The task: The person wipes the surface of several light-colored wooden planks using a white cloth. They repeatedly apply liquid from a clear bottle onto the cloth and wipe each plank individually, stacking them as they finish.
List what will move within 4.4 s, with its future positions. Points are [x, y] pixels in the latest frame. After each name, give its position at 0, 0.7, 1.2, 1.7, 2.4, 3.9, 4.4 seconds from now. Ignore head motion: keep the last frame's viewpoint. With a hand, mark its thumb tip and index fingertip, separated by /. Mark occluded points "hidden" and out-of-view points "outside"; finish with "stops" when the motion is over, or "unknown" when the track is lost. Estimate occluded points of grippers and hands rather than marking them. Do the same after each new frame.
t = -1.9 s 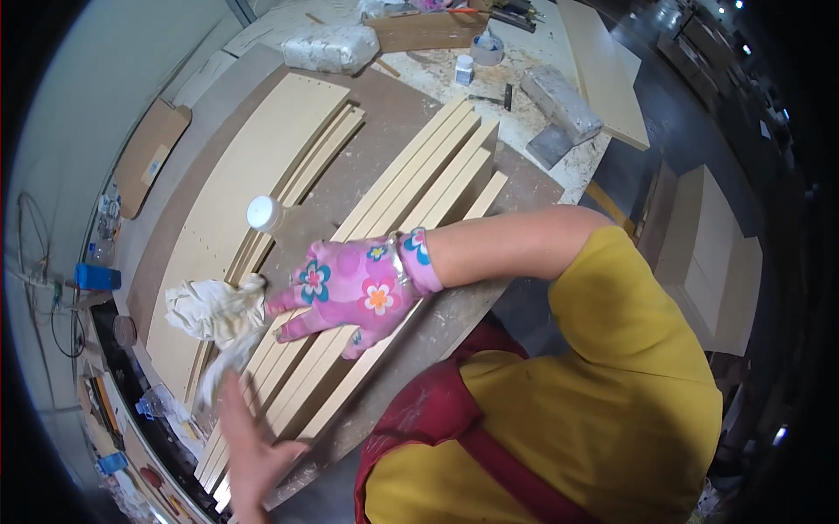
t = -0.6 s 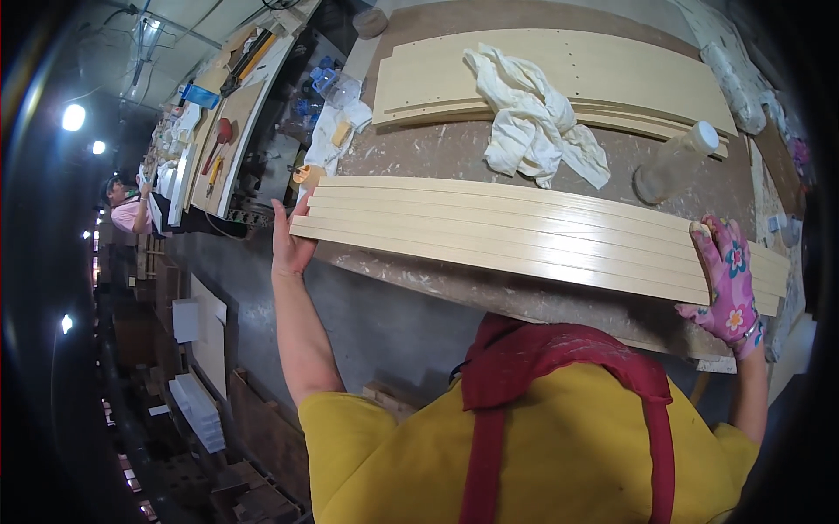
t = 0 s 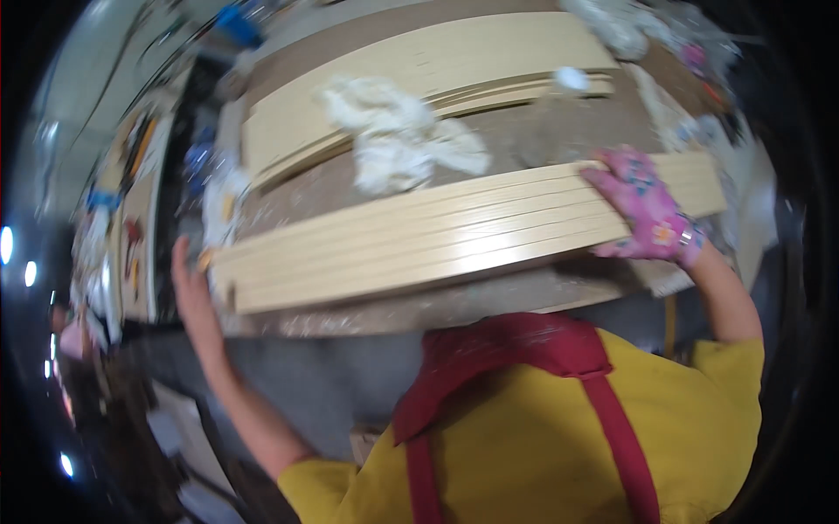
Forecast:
bundle of light wooden planks: [478, 225] [474, 235] [445, 243] [463, 240] [544, 223] [529, 225] [524, 234]
white cloth: [396, 134] [396, 134] [396, 134] [396, 134] [415, 64] [454, 152] [454, 152]
clear bottle with white cap: [553, 118] [553, 118] [553, 118] [553, 118] [553, 118] [546, 110] [331, 160]
left hand: [200, 268]/[184, 240] [383, 299]/[351, 214] [332, 318]/[282, 227] [311, 313]/[287, 229] [327, 41]/[328, 26] [546, 138]/[532, 95] [315, 182]/[323, 141]
right hand: [597, 253]/[586, 169] [600, 276]/[584, 176] [466, 272]/[435, 202] [559, 287]/[512, 198] [551, 282]/[514, 208] stops

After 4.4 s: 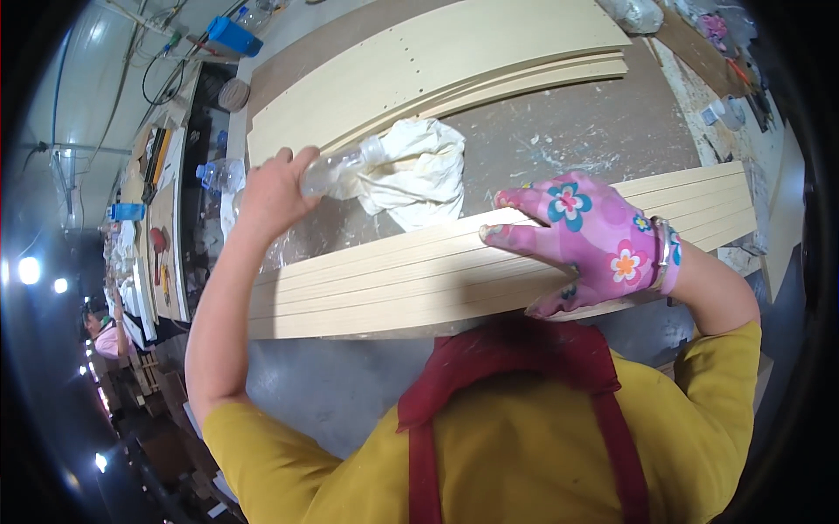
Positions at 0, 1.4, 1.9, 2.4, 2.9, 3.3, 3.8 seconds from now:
bundle of light wooden planks: [511, 262] [522, 257] [530, 255] [535, 255] [521, 258] [483, 264] [471, 267]
white cloth: [417, 173] [417, 173] [417, 173] [417, 173] [411, 174] [387, 166] [388, 258]
clear bottle with white cap: [321, 177] [318, 174] [336, 171] [509, 95] [540, 101] stops
left hand: [310, 199]/[313, 157] [305, 174]/[319, 157] [326, 188]/[325, 158] [514, 109]/[500, 78] [388, 161]/[388, 124] [368, 156]/[365, 145] [424, 307]/[412, 301]

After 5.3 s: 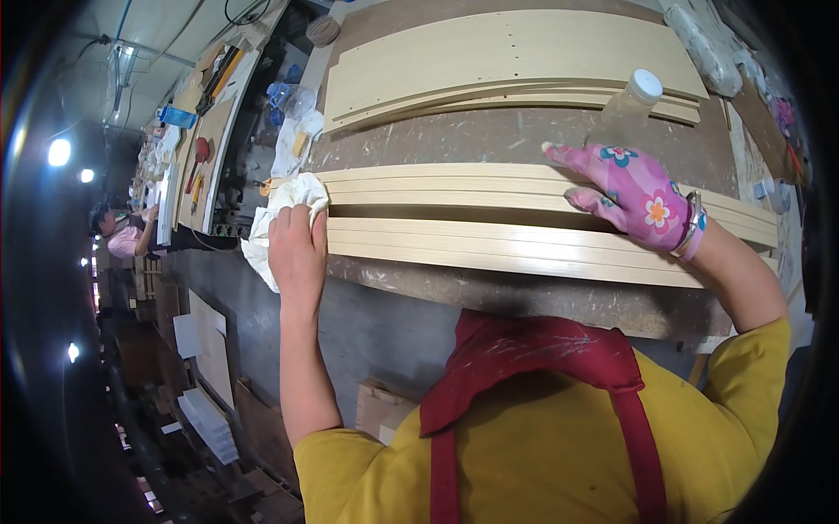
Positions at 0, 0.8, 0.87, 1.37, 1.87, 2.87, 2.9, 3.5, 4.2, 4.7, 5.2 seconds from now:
bundle of light wooden planks: [544, 216] [533, 209] [530, 211] [532, 210] [536, 211] [511, 198] [507, 199] [508, 203] [510, 203] [532, 208] [538, 207]
white cloth: [286, 220] [368, 196] [392, 193] [401, 184] [431, 179] [286, 212] [303, 210] [273, 209] [271, 200] [347, 187] [298, 184]
left hand: [322, 215]/[310, 217] [423, 217]/[414, 207] [435, 222]/[426, 211] [431, 230]/[425, 214] [471, 232]/[465, 214] [325, 217]/[317, 212] [346, 216]/[339, 209] [306, 205]/[299, 201] [306, 205]/[297, 200] [392, 209]/[389, 199] [335, 195]/[328, 184]
right hand: [574, 200]/[554, 153] [568, 223]/[543, 158] [570, 225]/[545, 159] [575, 224]/[548, 154] [570, 218]/[547, 149] [575, 201]/[551, 140] [576, 200]/[551, 140] [578, 207]/[551, 146] [575, 207]/[552, 147] [574, 209]/[553, 152] [563, 215]/[562, 149]

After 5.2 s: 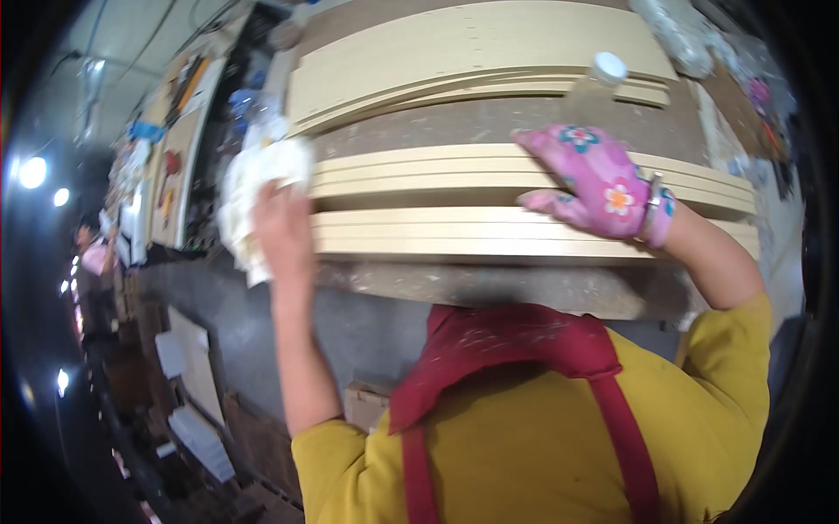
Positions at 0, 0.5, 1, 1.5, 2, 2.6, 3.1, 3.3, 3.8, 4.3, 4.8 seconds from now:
bundle of light wooden planks: [505, 196] [543, 217] [468, 207] [396, 207] [415, 185] [419, 201] [340, 271] [373, 292] [514, 254] [521, 251] [589, 225]
white cloth: [262, 190] [307, 192] [231, 213] [305, 207] [310, 275] [301, 270] [284, 285] [289, 316] [206, 233] [423, 153] [423, 153]
left hand: [299, 199]/[292, 188] [371, 204]/[372, 197] [253, 213]/[238, 203] [280, 214]/[290, 198] [273, 289]/[270, 278] [263, 297]/[271, 250] [308, 319]/[280, 244] [315, 329]/[301, 275] [176, 204]/[192, 202] [399, 138]/[395, 113] [530, 125]/[532, 65]
right hand: [530, 203]/[526, 137] [595, 268]/[602, 169] [595, 273]/[609, 169] [427, 269]/[426, 160] [434, 277]/[411, 163] [430, 281]/[410, 169] [404, 314]/[365, 221] [402, 339]/[375, 244] [413, 325]/[363, 248] [408, 303]/[367, 244] [390, 281]/[361, 228]

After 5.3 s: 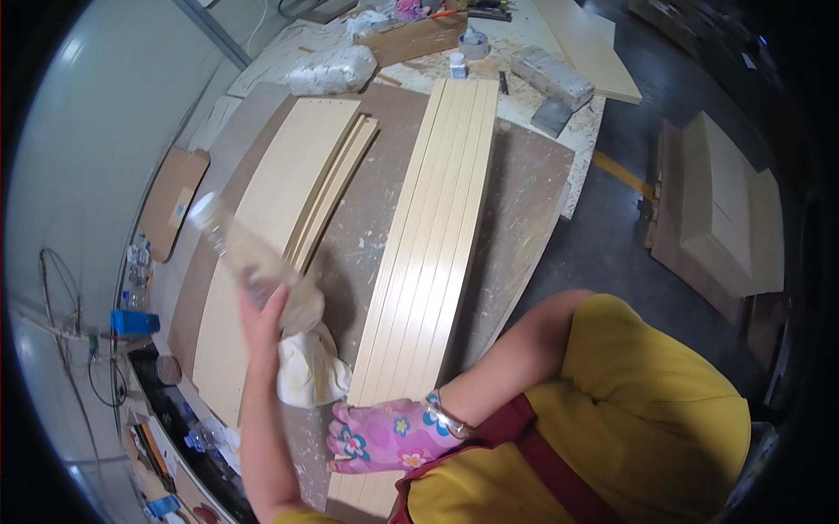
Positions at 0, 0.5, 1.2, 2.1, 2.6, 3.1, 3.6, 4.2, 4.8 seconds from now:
bundle of light wooden planks: [422, 282] [410, 391] [388, 401] [391, 391] [385, 392] [384, 419] [388, 417] [393, 395] [362, 487]
white cloth: [311, 367] [311, 367] [311, 367] [311, 367] [311, 367] [311, 367] [311, 367] [274, 412] outside
clear bottle with white cap: [260, 266] [270, 432] [246, 435] [251, 435] [257, 433] [250, 459] stops
left hand: [283, 290]/[254, 265] [277, 443]/[256, 421] [252, 434]/[242, 417] [250, 438]/[245, 425] [265, 439]/[250, 427] [266, 458]/[250, 451] [296, 457]/[307, 459] [268, 422]/[256, 407] outside/[357, 514]
right hand: [394, 467]/[325, 456] [419, 462]/[349, 465] [415, 458]/[339, 459] [406, 452]/[339, 456] [403, 460]/[338, 460] [420, 459]/[345, 458] [409, 456]/[354, 453] [415, 457]/[342, 455] [402, 490]/[336, 495]

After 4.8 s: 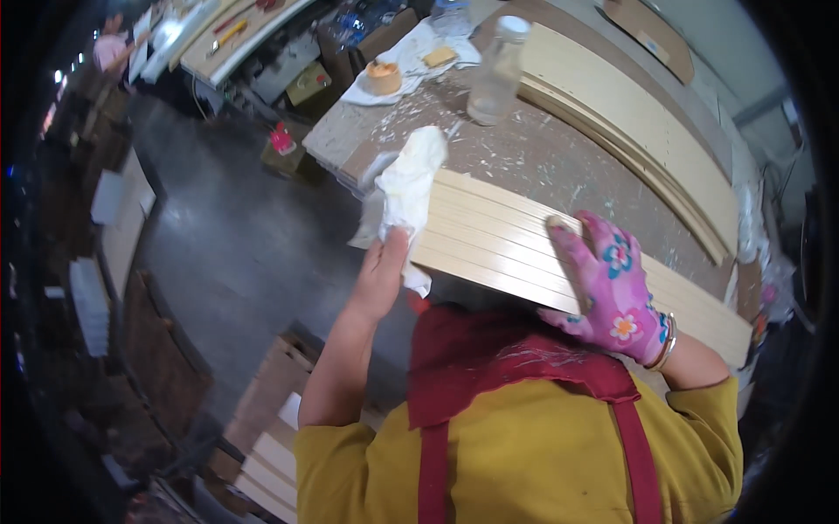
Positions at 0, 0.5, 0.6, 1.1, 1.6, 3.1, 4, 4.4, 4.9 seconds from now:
bundle of light wooden planks: [577, 269] [564, 250] [570, 249] [577, 257] [572, 248] [595, 312] [566, 309] [569, 303] [570, 288]
white cloth: [404, 199] [418, 213] [417, 211] [394, 252] [426, 214] [422, 251] [449, 243] [425, 199] [425, 209]
left hand: [397, 224]/[417, 212] [432, 251]/[433, 229] [442, 248]/[439, 216] [373, 239]/[395, 232] [454, 278]/[445, 184] [403, 242]/[415, 237] [447, 238]/[453, 234] [443, 238]/[472, 220] [443, 206]/[468, 214]
right hand: [550, 312]/[555, 224] [577, 332]/[593, 233] [579, 330]/[594, 230] [584, 329]/[589, 235] [580, 327]/[588, 229] [598, 350]/[618, 264] [574, 369]/[582, 281] [572, 360]/[578, 269] [575, 354]/[583, 260]

